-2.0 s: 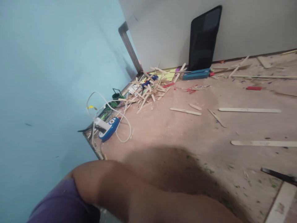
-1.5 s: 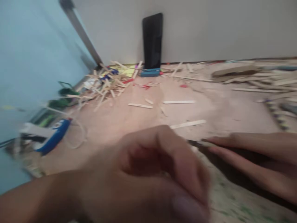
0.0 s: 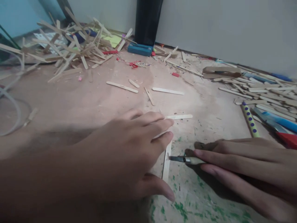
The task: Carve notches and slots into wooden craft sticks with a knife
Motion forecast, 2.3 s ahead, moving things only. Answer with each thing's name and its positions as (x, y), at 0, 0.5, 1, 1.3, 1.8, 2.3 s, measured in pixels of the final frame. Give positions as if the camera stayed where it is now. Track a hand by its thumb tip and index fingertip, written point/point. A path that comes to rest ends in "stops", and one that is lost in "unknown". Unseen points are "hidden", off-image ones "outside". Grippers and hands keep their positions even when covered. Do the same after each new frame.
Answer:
wood-handled carving knife: (196, 161) (193, 161) (191, 161) (187, 160) (192, 160) (193, 160)
left hand: (176, 195)/(171, 136) (176, 196)/(170, 136) (174, 193)/(169, 135) (173, 197)/(170, 136) (182, 199)/(172, 135) (179, 193)/(170, 136)
right hand: (212, 162)/(185, 158) (200, 162)/(178, 161) (197, 166)/(178, 163) (199, 164)/(178, 158) (178, 185)/(169, 158) (198, 160)/(177, 157)

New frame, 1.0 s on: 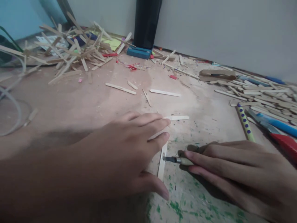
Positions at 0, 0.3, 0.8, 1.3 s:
left hand: (171, 193)/(166, 136) (170, 197)/(167, 137) (178, 199)/(169, 136) (175, 193)/(167, 137)
right hand: (193, 167)/(175, 163) (194, 164)/(174, 159) (174, 185)/(166, 158) (193, 160)/(173, 157)

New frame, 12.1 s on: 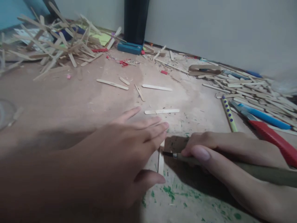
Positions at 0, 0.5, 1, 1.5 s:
wood-handled carving knife: (191, 160) (187, 155) (189, 154) (190, 156)
right hand: (180, 144)/(181, 173) (182, 145)/(186, 173) (179, 139)/(186, 168) (182, 147)/(186, 170)

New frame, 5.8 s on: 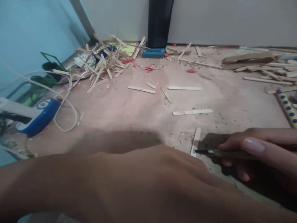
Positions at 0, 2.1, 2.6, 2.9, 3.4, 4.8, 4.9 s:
wood-handled carving knife: hidden (228, 122) (224, 147) (230, 144) (218, 142) (215, 139) (211, 139)
slotted wooden craft stick: hidden (192, 142) (188, 137) (191, 137) (190, 137) (191, 137) (188, 137)

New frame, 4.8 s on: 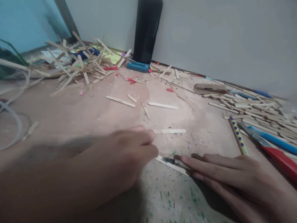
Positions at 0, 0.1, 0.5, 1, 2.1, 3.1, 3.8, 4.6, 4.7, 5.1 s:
left hand: (130, 149)/(144, 170) (131, 151)/(145, 170) (131, 154)/(148, 168) (132, 153)/(146, 170) (132, 156)/(140, 169) (133, 154)/(144, 168) (134, 152)/(146, 168) (134, 149)/(143, 170) stops

